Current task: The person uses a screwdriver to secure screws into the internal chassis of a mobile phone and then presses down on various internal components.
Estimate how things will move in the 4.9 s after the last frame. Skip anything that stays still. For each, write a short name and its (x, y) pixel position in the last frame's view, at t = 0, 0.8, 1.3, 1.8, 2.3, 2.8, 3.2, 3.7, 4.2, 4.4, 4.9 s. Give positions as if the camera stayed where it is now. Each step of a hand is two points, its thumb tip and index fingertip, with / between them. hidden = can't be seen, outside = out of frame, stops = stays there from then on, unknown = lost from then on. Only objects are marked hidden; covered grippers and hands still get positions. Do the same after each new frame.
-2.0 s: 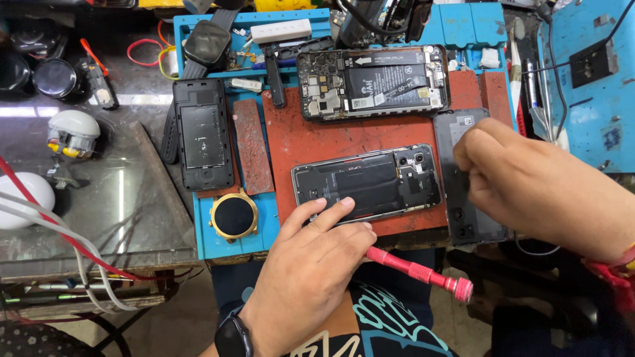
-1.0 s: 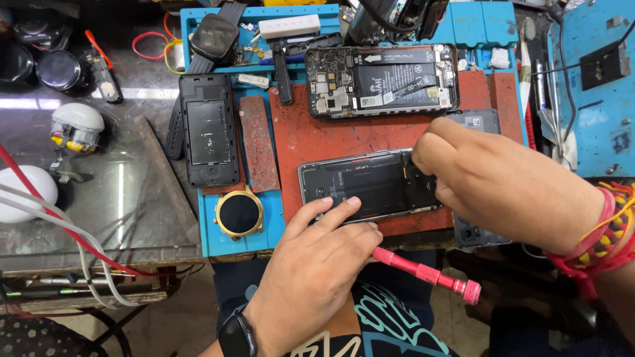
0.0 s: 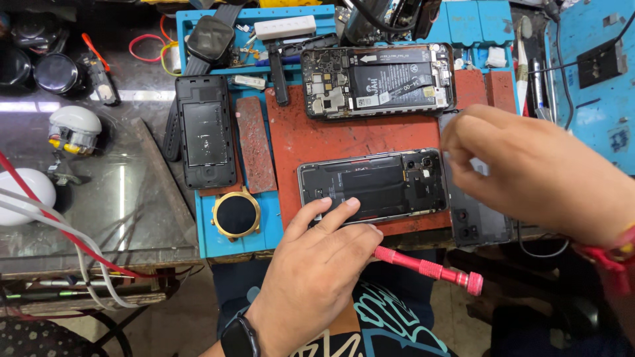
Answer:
right hand: (457, 168)/(467, 156) (444, 171)/(437, 150) (473, 175)/(485, 166) (414, 206)/(413, 189) (413, 213)/(402, 188) (476, 186)/(476, 165) (481, 195)/(498, 187) (448, 230)/(449, 210) (446, 234)/(438, 219) (445, 229)/(436, 216) (482, 192)/(485, 173)

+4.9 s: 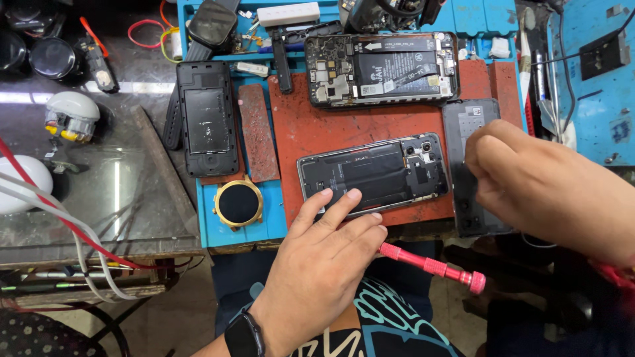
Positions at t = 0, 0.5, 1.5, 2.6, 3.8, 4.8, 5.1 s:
red precision screwdriver: (425, 264) (424, 267) (344, 168) (439, 311) (535, 157) (503, 141) (501, 142)
opened black smartphone with rear cameras: (372, 176) (372, 176) (369, 180) (361, 202) (365, 183) stops
left hand: (369, 253)/(382, 230) (369, 254)/(382, 233) (326, 207)/(312, 196) (400, 345)/(372, 320) (409, 241)/(424, 210) (413, 229)/(422, 202) (413, 228)/(423, 203)
right hand: (480, 184)/(485, 166) (447, 218)/(442, 204) (454, 208)/(453, 188) (358, 204)/(364, 152) (521, 159)/(553, 128) (484, 142)/(506, 123) (479, 148)/(492, 139)

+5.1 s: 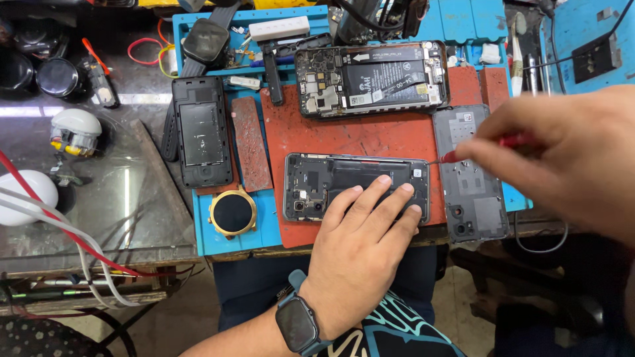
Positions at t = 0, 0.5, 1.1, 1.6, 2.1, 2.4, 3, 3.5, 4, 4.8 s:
red precision screwdriver: (491, 146) (486, 153) (497, 156) (514, 165) (476, 149) (469, 152) (464, 146) (497, 155) (464, 207) (468, 161)
left hand: (405, 234)/(414, 209) (401, 237)/(412, 210) (417, 227)/(425, 200) (439, 217)/(429, 165) (412, 240)/(408, 191) (408, 241)/(408, 189) (411, 242)/(409, 192) (415, 238)/(411, 191) (420, 218)/(423, 193) (414, 232)/(401, 170)
right hand: (469, 153)/(483, 143) (474, 170)/(462, 133) (482, 172)/(480, 154) (503, 178)/(506, 164) (460, 165)/(465, 147) (448, 162)/(453, 149) (453, 173)/(439, 123) (490, 168)/(486, 156) (467, 226)/(458, 195) (459, 174)/(464, 146)

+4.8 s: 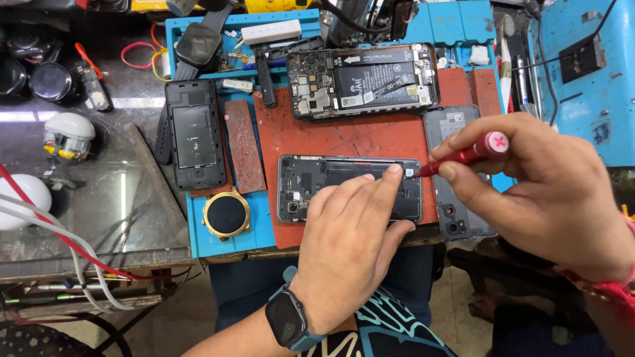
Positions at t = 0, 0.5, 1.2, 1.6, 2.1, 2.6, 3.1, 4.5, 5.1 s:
red precision screwdriver: (459, 159) (421, 221) (411, 224) (410, 226) (416, 224) (467, 175) (480, 166) (478, 165) (464, 162)
left hand: (408, 230)/(395, 168) (408, 210)/(410, 185) (398, 217)/(410, 183) (396, 218)/(407, 184) (399, 216)/(413, 183) (418, 223)/(408, 159) (413, 232)/(405, 156) stops
right hand: (451, 171)/(455, 143) (432, 243)/(421, 205) (450, 25)/(450, 17) (457, 40)/(450, 24) (472, 65)/(457, 40) (459, 185)/(448, 168) (472, 170)/(492, 144) (459, 181)/(456, 164) (448, 174)/(454, 161)

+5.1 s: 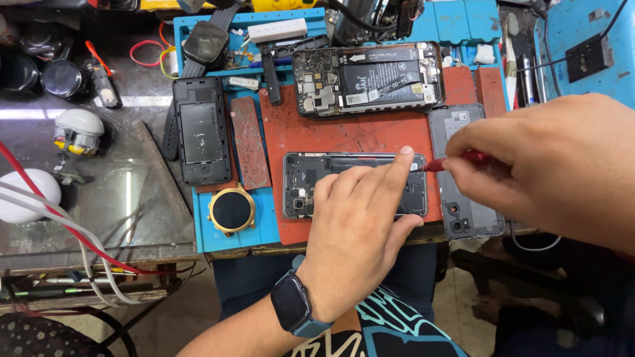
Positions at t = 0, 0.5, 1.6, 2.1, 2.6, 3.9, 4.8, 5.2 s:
red precision screwdriver: (466, 158) (440, 162) (441, 160) (447, 160) (465, 163) (381, 201) (402, 190) (412, 187)
left hand: (415, 222)/(407, 149) (416, 224)/(407, 149) (413, 225)/(401, 146) (414, 226)/(402, 147) (417, 226)/(402, 146) (390, 208)/(385, 187) (396, 199)/(389, 188) (397, 200)/(390, 187)
right hand: (451, 170)/(457, 157) (457, 172)/(433, 147) (452, 183)/(428, 157) (449, 184)/(429, 154) (453, 177)/(446, 160) (400, 192)/(399, 168) (402, 194)/(404, 178) (421, 184)/(417, 157)

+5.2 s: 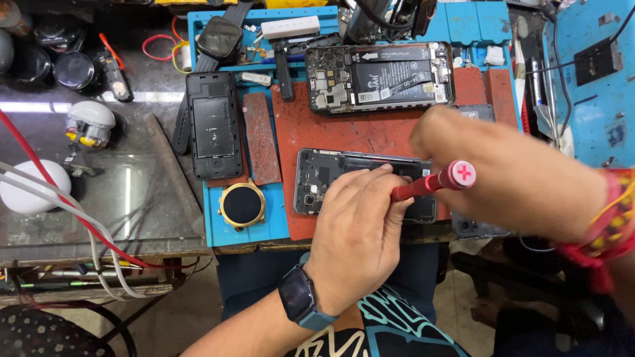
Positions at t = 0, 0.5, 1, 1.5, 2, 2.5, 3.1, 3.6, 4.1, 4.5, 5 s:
red precision screwdriver: (425, 185) (425, 187) (430, 189) (432, 190) (430, 189) (438, 190) (436, 191) (437, 192) (438, 192) (469, 194) (503, 175)
left hand: (409, 198)/(403, 185) (409, 199)/(404, 183) (411, 200)/(403, 183) (410, 202)/(403, 182) (410, 202)/(400, 183) (410, 202)/(402, 180) (410, 203)/(404, 184) (411, 204)/(405, 185) (410, 204)/(405, 185) (419, 213)/(414, 173) (427, 222)/(415, 151)
right hand: (431, 183)/(428, 156) (453, 168)/(459, 152) (427, 175)/(434, 152) (423, 178)/(427, 148) (419, 180)/(420, 148) (424, 190)/(421, 150) (469, 169)/(467, 153) (441, 181)/(440, 156) (442, 180)/(445, 156) (454, 219)/(438, 196) (480, 180)/(488, 166)

